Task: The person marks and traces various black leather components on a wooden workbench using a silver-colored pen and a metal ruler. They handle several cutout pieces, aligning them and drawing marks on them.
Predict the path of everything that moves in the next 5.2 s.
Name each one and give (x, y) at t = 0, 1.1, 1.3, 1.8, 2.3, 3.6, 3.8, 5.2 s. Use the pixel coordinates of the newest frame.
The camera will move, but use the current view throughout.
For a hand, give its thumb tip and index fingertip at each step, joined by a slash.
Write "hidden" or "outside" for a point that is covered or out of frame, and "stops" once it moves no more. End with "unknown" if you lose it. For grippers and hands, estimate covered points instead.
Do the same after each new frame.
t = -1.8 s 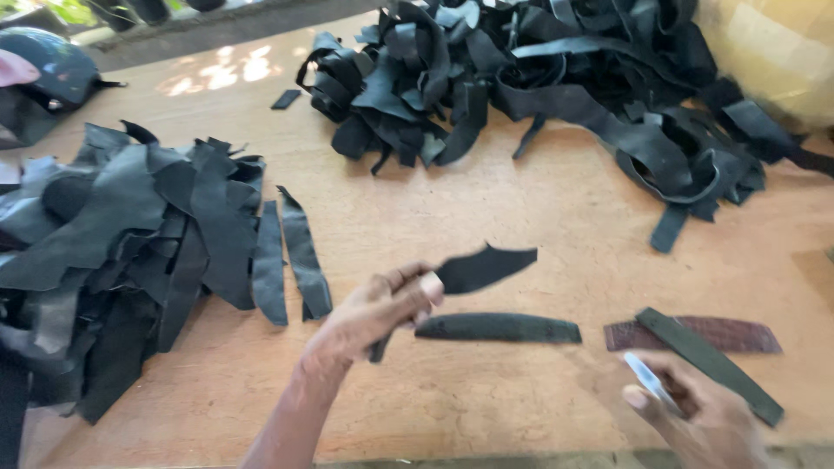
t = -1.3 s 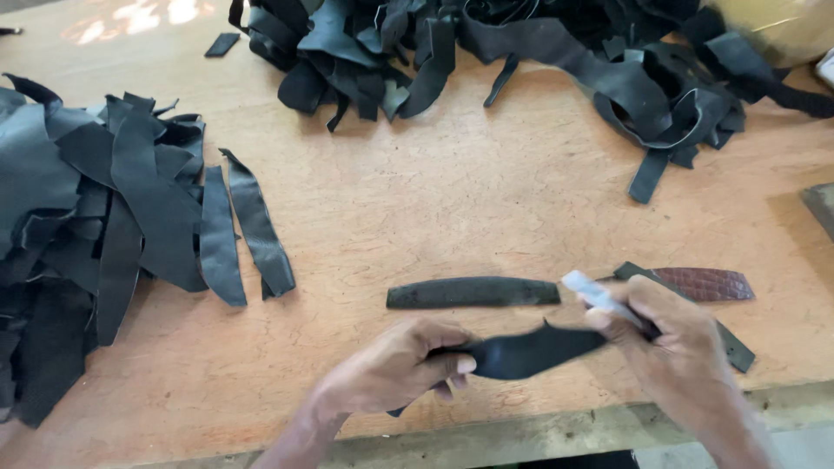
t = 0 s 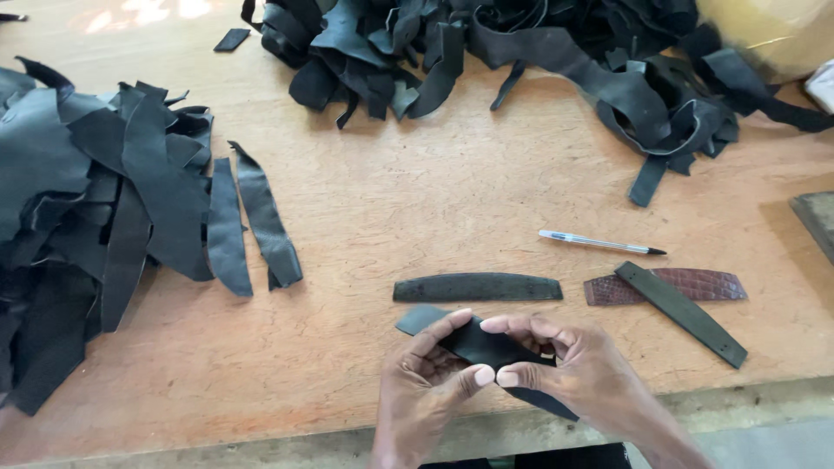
black leather strip with a small spike: (487, 349) (465, 378) (457, 381) (450, 370) (469, 363) (494, 360) (499, 359) (500, 353)
dark glossy curved template: (477, 287) (477, 287) (477, 287) (477, 287) (477, 287) (474, 275) (477, 273) (497, 369)
left hand: (492, 372)/(470, 315) (464, 405)/(460, 372) (465, 399)/(461, 376) (456, 386)/(452, 372) (402, 366)/(392, 338) (399, 392)/(390, 350) (401, 387)/(392, 351) (516, 454)/(486, 392)
right hand: (493, 378)/(484, 326) (496, 385)/(484, 369) (480, 398)/(472, 369) (463, 384)/(464, 359) (532, 373)/(520, 350) (527, 297)/(540, 279) (538, 293)/(554, 285) (582, 386)/(573, 356)

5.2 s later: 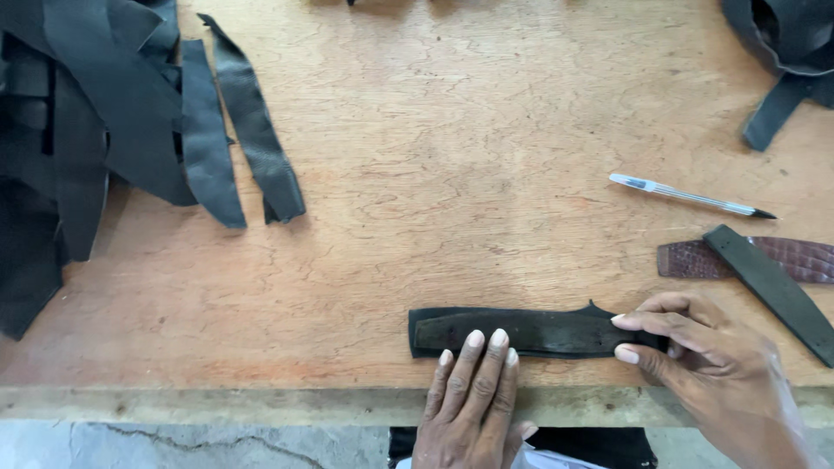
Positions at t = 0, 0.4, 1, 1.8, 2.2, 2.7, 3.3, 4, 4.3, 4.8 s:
silver pen: (692, 197) (692, 197) (692, 197) (692, 197) (692, 197) (692, 197) (692, 197) (692, 197) (689, 189) (620, 228)
left hand: (536, 423)/(511, 355) (531, 423)/(501, 353) (495, 407)/(483, 353) (497, 404)/(485, 354) (496, 403)/(485, 353) (504, 403)/(495, 352) (522, 403)/(519, 354) (566, 429)/(541, 341) (550, 430)/(549, 333) (552, 423)/(555, 339)
right hand: (624, 358)/(619, 322) (622, 356)/(619, 315) (639, 346)/(630, 316) (638, 345)/(635, 327) (635, 339)/(633, 316) (642, 327)/(639, 308) (635, 344)/(633, 323) (719, 263)/(721, 246) (736, 201)/(710, 187) (543, 264)/(547, 250)

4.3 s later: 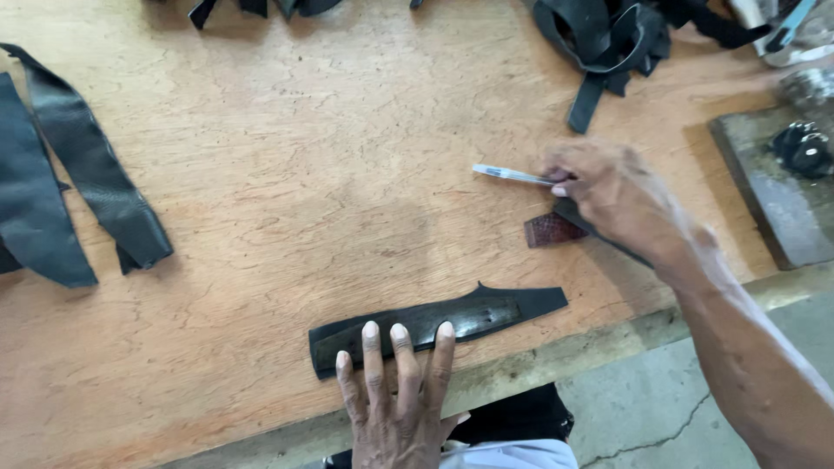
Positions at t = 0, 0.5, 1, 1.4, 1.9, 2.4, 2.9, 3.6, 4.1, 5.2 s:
silver pen: (534, 179) (486, 208) (332, 313) (342, 303) (354, 292) (354, 303) (456, 274) (585, 255) (552, 261) (551, 223)
dark glossy curved template: (422, 327) (442, 321) (381, 336) (388, 332) (393, 327) (383, 336) (426, 326) (431, 331) (430, 331) (441, 325)
left hand: (475, 419)/(453, 327) (475, 412)/(460, 330) (460, 392)/(460, 338) (462, 377)/(457, 327) (470, 389)/(479, 344) (460, 383)/(463, 328) (455, 380)/(458, 322) (446, 376)/(470, 321) (450, 376)/(470, 321) (497, 422)/(470, 315)
right hand: (568, 183)/(549, 175) (427, 259)/(430, 246) (305, 361)/(303, 348) (319, 358)/(311, 333) (334, 339)/(315, 330) (331, 341)/(319, 335) (427, 305)/(420, 294) (544, 289)/(537, 276) (514, 294)/(510, 279) (495, 265)/(489, 258)

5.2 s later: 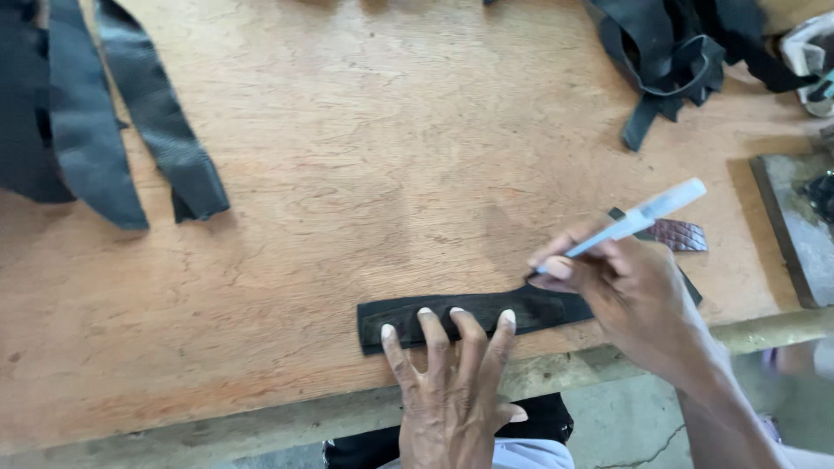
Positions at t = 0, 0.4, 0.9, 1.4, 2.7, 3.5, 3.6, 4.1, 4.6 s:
silver pen: (615, 231) (657, 284) (646, 292) (520, 400) (610, 341) (638, 339) (620, 344) (485, 362) (466, 344)
dark glossy curved template: (472, 319) (460, 312) (482, 306) (466, 319) (443, 322) (454, 320) (455, 320) (421, 313) (526, 301)
left hand: (517, 424)/(506, 313) (500, 389)/(506, 311) (486, 333)/(533, 294) (548, 301)/(485, 310) (542, 301)/(475, 314) (556, 295)/(484, 302) (556, 295)/(477, 315) (545, 300)/(486, 321) (554, 277)/(513, 300)
right hand: (550, 264)/(544, 257) (598, 297)/(593, 285) (591, 302)/(589, 292) (459, 390)/(453, 371) (550, 342)/(544, 325) (597, 345)/(581, 325) (590, 353)/(567, 327) (471, 359)/(431, 340) (427, 368)/(411, 355)

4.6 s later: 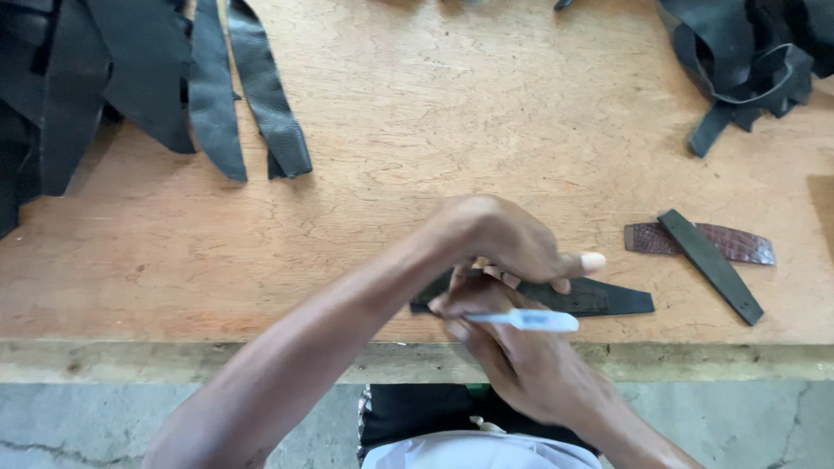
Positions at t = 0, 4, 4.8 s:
dark glossy curved template: (573, 297) (561, 201) (561, 201)
left hand: (600, 263)/(559, 288) outside outside

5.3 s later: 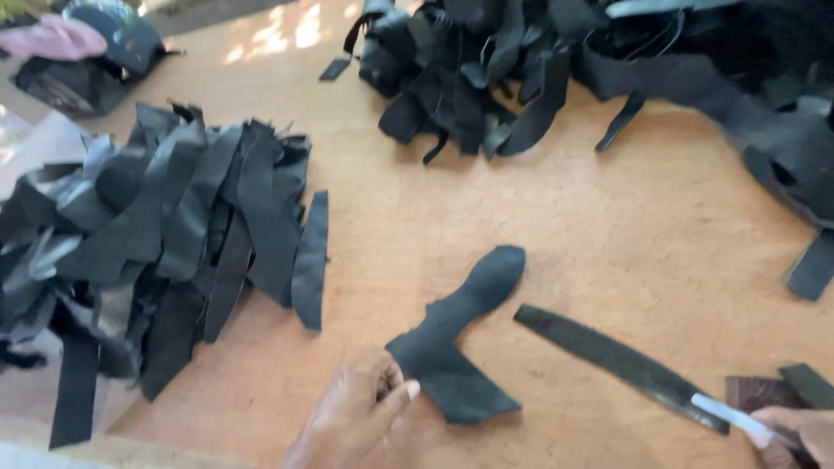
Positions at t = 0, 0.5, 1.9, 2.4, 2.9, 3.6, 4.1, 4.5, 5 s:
silver pen: (749, 425) (767, 427) (783, 434) outside (705, 391) outside (677, 434) (657, 433) (666, 443)
dark glossy curved template: (622, 363) (622, 363) (622, 363) (622, 363) (637, 374) (647, 372) (566, 466) (553, 466) (558, 468)
L-shaped black leather piece: (446, 341) (464, 393) (520, 434) (492, 405) (539, 447) outside (604, 445) stops
left hand: (407, 380)/(393, 381) (441, 436)/(433, 391) outside outside/(608, 446) (597, 394)/(571, 374) outside/(447, 429) (422, 435)/(424, 419) outside outside
right hand: (743, 396)/(750, 395) (770, 434)/(780, 432) (788, 450)/(809, 447) outside (712, 431)/(732, 396) (757, 418)/(734, 400) outside outside outside

